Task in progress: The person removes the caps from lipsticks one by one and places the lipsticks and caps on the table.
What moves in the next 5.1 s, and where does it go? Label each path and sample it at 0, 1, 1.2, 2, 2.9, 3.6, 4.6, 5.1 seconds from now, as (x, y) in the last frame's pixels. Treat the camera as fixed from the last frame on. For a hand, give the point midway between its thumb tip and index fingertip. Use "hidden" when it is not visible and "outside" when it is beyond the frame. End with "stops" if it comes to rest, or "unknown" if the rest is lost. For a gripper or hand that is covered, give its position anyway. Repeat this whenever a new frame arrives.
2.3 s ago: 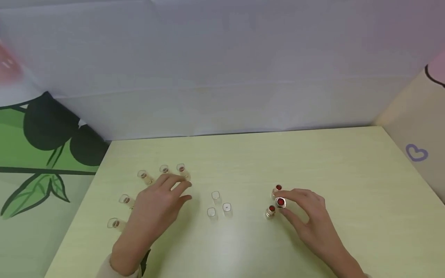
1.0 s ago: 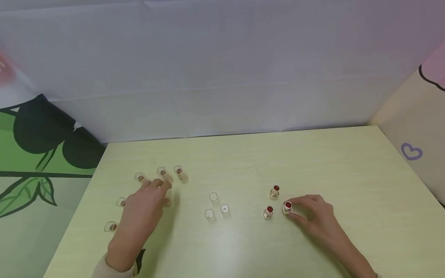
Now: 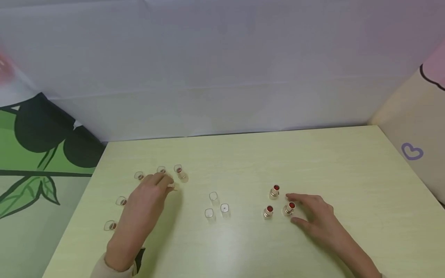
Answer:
gold lipstick with red tip: (172, 187) (196, 180) (202, 182) (229, 201) (239, 210) (241, 211) (253, 205) (272, 196)
clear lipstick cap: hidden (188, 181) (194, 184) (219, 202) (228, 211) (228, 212) (225, 208) (224, 205)
left hand: (166, 187) (186, 183) (191, 185) (215, 203) (224, 213) (225, 215) (219, 210) (217, 206)
right hand: (282, 207) (277, 199) (270, 198) (241, 202) (230, 214) (232, 214) (247, 208) (265, 199)

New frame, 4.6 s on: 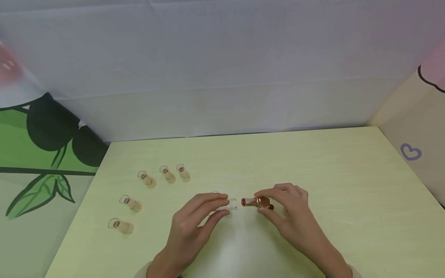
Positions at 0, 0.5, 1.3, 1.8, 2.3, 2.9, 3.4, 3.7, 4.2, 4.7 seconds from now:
gold lipstick with red tip: (256, 202) (275, 193) (303, 192) (307, 196) (303, 202) stops
clear lipstick cap: (229, 205) (228, 202) (226, 200) (226, 199) (226, 199) (223, 197) (213, 192) (208, 195) (200, 200) (199, 209)
left hand: (223, 206) (221, 203) (220, 200) (220, 200) (220, 200) (216, 197) (206, 193) (201, 196) (195, 202) (194, 210)
right hand: (250, 205) (267, 197) (290, 194) (295, 198) (294, 202) (294, 205) (294, 205) (293, 204) (300, 196) (289, 181)

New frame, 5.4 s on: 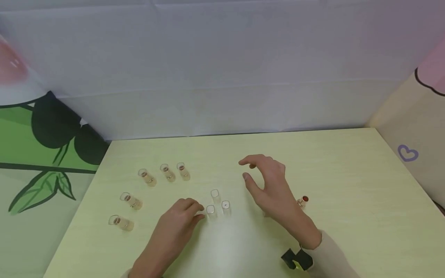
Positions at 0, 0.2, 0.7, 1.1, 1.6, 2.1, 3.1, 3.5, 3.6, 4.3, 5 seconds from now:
gold lipstick with red tip: (184, 172) (184, 172) (184, 172) (184, 172) (184, 172) (183, 171) (190, 170) (195, 179) (198, 181) (209, 199) (211, 203)
clear lipstick cap: (181, 167) (181, 167) (181, 167) (181, 167) (181, 167) (180, 166) (189, 162) (197, 172) (199, 174) (214, 192) (217, 196)
left hand: (197, 214) (197, 215) (197, 217) (198, 218) (199, 218) (199, 217) (184, 193) (184, 186) (188, 187) (208, 202) (210, 208)
right hand: (237, 170) (225, 168) (198, 165) (183, 164) (176, 166) (176, 166) (185, 163) (192, 173) (195, 176) (210, 195) (209, 199)

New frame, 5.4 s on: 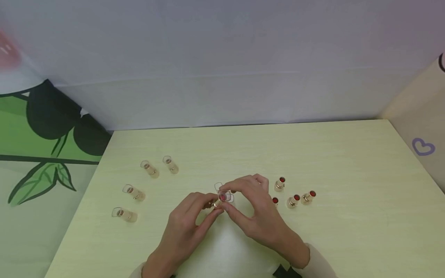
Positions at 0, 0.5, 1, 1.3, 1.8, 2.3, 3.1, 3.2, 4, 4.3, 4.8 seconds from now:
gold lipstick with red tip: (218, 201) (218, 201) (218, 203) (218, 203) (207, 194) (197, 188) (197, 193) (197, 193) (194, 195) stops
clear lipstick cap: (225, 196) (225, 196) (232, 191) (233, 191) (234, 190) (228, 192) (224, 196) (223, 196) (224, 196) (224, 197) (230, 189)
left hand: (216, 206) (215, 206) (216, 206) (216, 207) (205, 196) (195, 190) (194, 194) (194, 195) (191, 197) (191, 197) (183, 193)
right hand: (214, 198) (215, 197) (224, 192) (224, 192) (225, 190) (220, 193) (216, 196) (216, 196) (216, 196) (216, 197) (222, 190)

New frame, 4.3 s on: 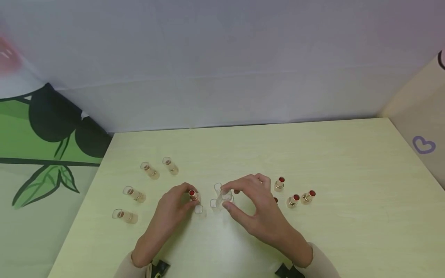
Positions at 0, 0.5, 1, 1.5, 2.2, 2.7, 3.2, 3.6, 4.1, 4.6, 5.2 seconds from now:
clear lipstick cap: (225, 197) (232, 190) (237, 183) (239, 185) (242, 189) stops
gold lipstick with red tip: (127, 217) (127, 217) (127, 217) (127, 217) (127, 217) (127, 217) (130, 210) (139, 203) (169, 200) (200, 201) (210, 203)
clear lipstick cap: (119, 214) (119, 214) (119, 214) (119, 214) (119, 214) (120, 217) (120, 211) (127, 204) (156, 202) (186, 203) (196, 204)
left hand: (191, 198) (183, 194) (146, 199) (128, 208) (127, 213) (124, 213) (125, 207) (133, 202) (159, 202) (190, 204) (198, 207)
right hand: (217, 197) (224, 191) (229, 184) (231, 185) (234, 189) (235, 190) (235, 188) (233, 183) (223, 187) (207, 202) (208, 205)

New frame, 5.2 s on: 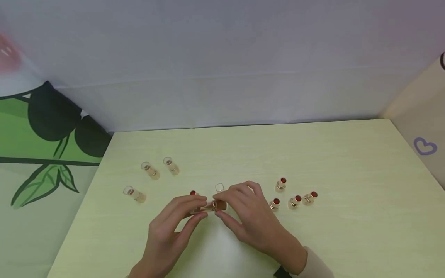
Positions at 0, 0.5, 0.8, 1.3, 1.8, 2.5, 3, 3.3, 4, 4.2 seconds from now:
gold lipstick with red tip: (213, 205) (215, 205) (215, 205) (217, 204) (216, 206) (230, 190) stops
clear lipstick cap: (201, 208) (202, 207) (203, 207) (204, 207) (204, 208) (186, 192) (200, 179) (203, 176) stops
left hand: (201, 208) (201, 208) (201, 210) (201, 209) (200, 210) (183, 193) (196, 179) (200, 176) stops
right hand: (210, 206) (211, 206) (212, 206) (213, 205) (213, 206) (226, 192) stops

